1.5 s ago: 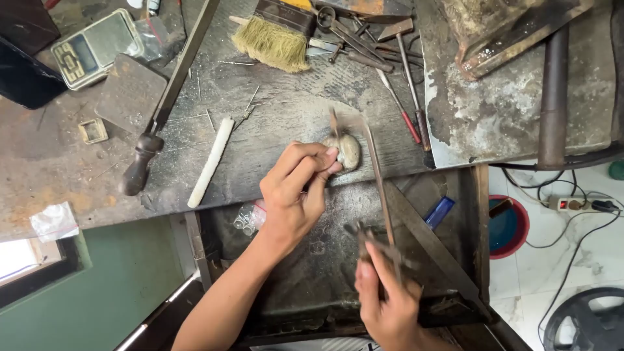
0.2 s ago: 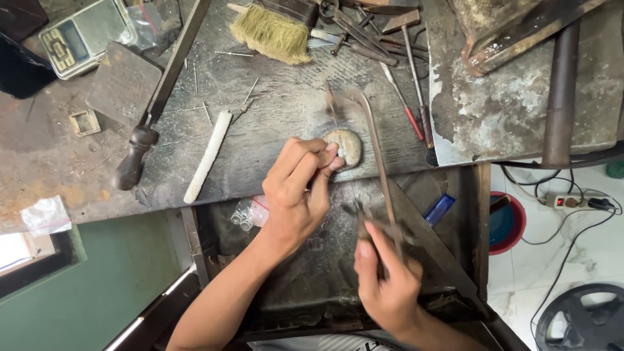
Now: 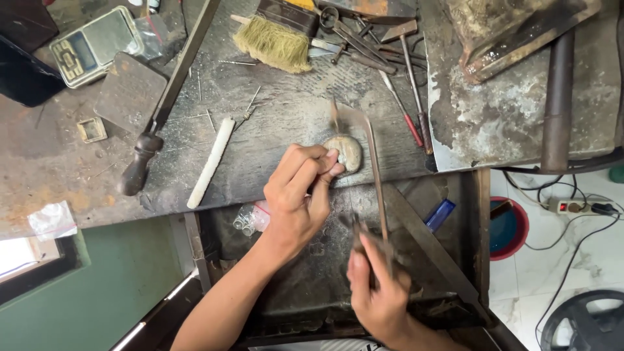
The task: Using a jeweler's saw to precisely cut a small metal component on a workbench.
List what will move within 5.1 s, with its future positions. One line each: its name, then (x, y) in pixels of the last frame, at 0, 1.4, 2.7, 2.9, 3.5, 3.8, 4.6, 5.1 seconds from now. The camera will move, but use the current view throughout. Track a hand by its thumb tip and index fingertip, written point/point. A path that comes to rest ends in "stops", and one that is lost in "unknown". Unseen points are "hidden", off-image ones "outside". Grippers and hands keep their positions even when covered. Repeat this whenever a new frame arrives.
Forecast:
jeweler's saw: (379, 195) (380, 208) (377, 202) (426, 189) (448, 179) (447, 177) (417, 192) (338, 213)
small silver ring: (337, 158) (337, 157) (336, 157) (336, 158) (337, 159) (330, 157) (292, 162) (292, 162)
white wax candle: (211, 163) (211, 163) (211, 163) (211, 163) (211, 163) (211, 163) (215, 161) (312, 231)
left hand: (334, 159)/(334, 164) (335, 161)/(331, 166) (335, 162)/(332, 165) (336, 161)/(331, 164) (333, 171)/(323, 149) (324, 168)/(313, 146) (213, 169)/(207, 163) (305, 238)/(313, 225)
right hand: (357, 258)/(359, 238) (363, 270)/(367, 250) (355, 261)/(363, 242) (382, 258)/(387, 242) (396, 237)/(405, 219) (395, 238)/(405, 220) (380, 249)/(384, 233) (353, 264)/(357, 241)

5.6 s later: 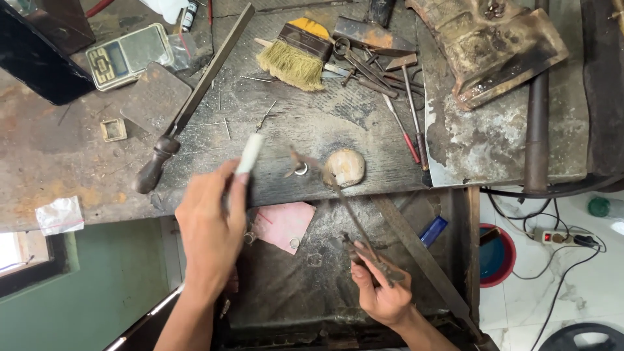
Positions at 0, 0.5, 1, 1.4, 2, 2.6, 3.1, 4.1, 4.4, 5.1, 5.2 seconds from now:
jeweler's saw: (351, 216) (412, 196) (389, 170) (383, 168) (380, 174) (385, 201) (384, 187) (385, 177) (389, 196) (387, 203) (383, 182)
small silver ring: (300, 169) (330, 165) (345, 169) stops
white wax candle: (243, 171) (222, 156) stops
left hand: (242, 179)/(239, 165) (330, 171)/(331, 158) (341, 173)/(346, 167) (343, 172)/(342, 167) (344, 168)/(339, 170) stops
right hand: (354, 270)/(360, 251) (379, 259)/(397, 231) (377, 241)/(381, 214) (366, 233)/(371, 210) (360, 239)/(366, 216) (369, 264)/(371, 242) (365, 254)/(369, 231) (368, 248)/(371, 226) (374, 269)/(377, 245) (375, 271)/(379, 248) (368, 250)/(372, 226)

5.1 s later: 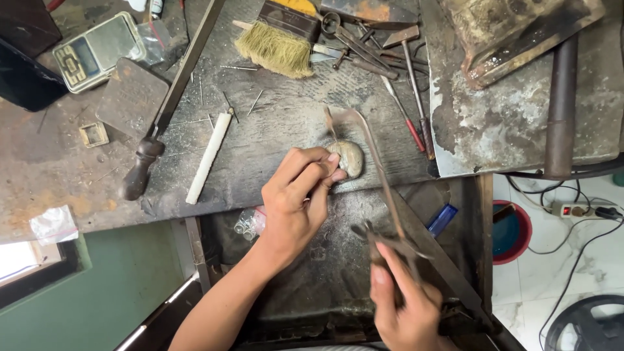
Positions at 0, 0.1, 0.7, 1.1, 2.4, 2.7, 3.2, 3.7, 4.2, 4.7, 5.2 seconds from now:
jeweler's saw: (389, 200) (384, 177) (389, 193) (386, 186) (385, 187) (390, 207) (383, 181) (388, 213) (383, 196) (388, 199) (388, 209)
right hand: (378, 273)/(381, 249) (370, 251)/(373, 224) (374, 268)/(377, 242) (369, 261)/(372, 235) (367, 261)/(371, 237) (372, 278)/(377, 255) (363, 251)/(366, 226) (364, 278)/(371, 257) (364, 263)/(370, 242) (359, 266)/(364, 241) (369, 278)/(374, 253)

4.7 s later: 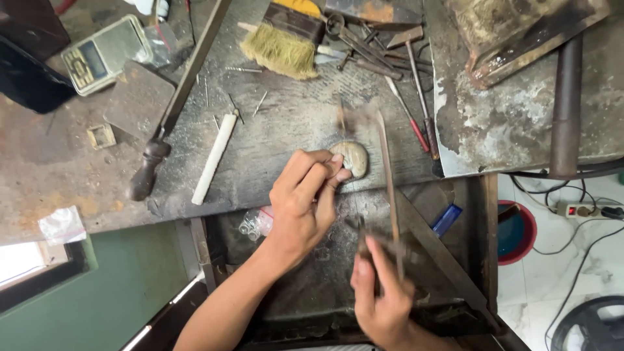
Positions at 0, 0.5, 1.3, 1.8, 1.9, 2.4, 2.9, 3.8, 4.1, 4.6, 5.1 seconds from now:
jeweler's saw: (392, 200) (393, 209) (387, 182) (390, 213) (395, 209) (392, 185) (395, 216) (410, 193) (400, 186) (390, 186) (400, 213)
right hand: (364, 267)/(368, 241) (374, 279)/(379, 254) (371, 250)/(373, 228) (368, 278)/(373, 256) (373, 274)/(377, 252) (371, 256)/(372, 231) (373, 277)/(377, 257) (384, 263)/(391, 242) (379, 254)/(384, 230) (375, 259)/(379, 234) (386, 285)/(389, 262)

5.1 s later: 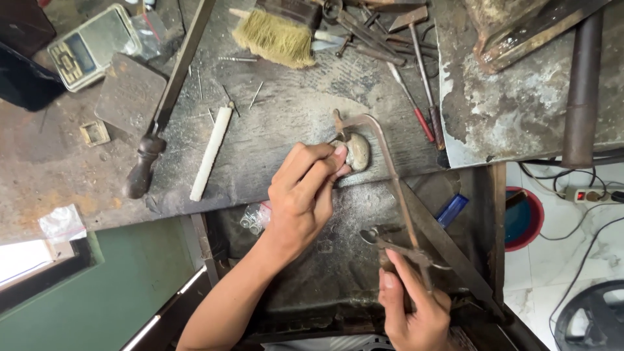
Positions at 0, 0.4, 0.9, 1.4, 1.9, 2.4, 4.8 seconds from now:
jeweler's saw: (403, 205) (400, 198) (392, 178) (403, 200) (465, 168) (458, 166) (432, 164)
small silver ring: (345, 158) (345, 159) (345, 159) (346, 158) (342, 156) (338, 155) (313, 158)
left hand: (344, 160)/(343, 163) (343, 162)/(340, 165) (342, 160)/(339, 167) (342, 163)/(341, 163) (336, 167)/(329, 142) (332, 170)/(317, 137) unknown
right hand: (389, 278)/(391, 255) (386, 275)/(389, 252) (375, 252)/(378, 226) (384, 276)/(389, 252) (416, 230)/(423, 209) (412, 229)/(421, 209) (395, 230)/(399, 216)

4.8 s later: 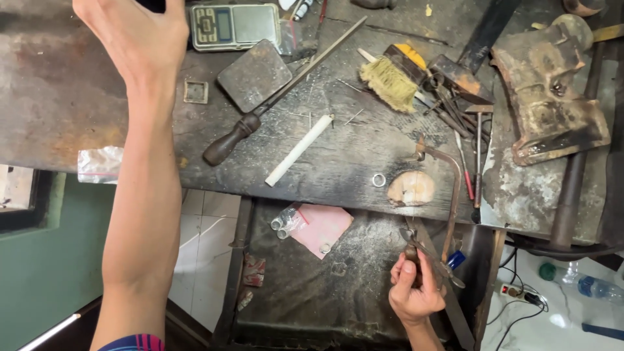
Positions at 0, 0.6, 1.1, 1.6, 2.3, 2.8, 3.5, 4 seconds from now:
jeweler's saw: (453, 213) (452, 211) (451, 212) (454, 214) (448, 213) (458, 211) (459, 201) (443, 190)
small silver ring: (378, 180) (378, 180) (378, 180) (378, 180) (378, 180) (378, 180) (412, 185) (412, 187)
black smartphone: hidden (145, 24) (145, 24) (134, 13) (132, 13) (144, 31) stops
right hand: (409, 262)/(414, 251) (408, 259)/(414, 247) (409, 262)/(415, 248) (411, 267)/(418, 252) (409, 265)/(416, 251) (413, 267)/(421, 250) (424, 266)/(431, 244) (417, 251)/(423, 230)

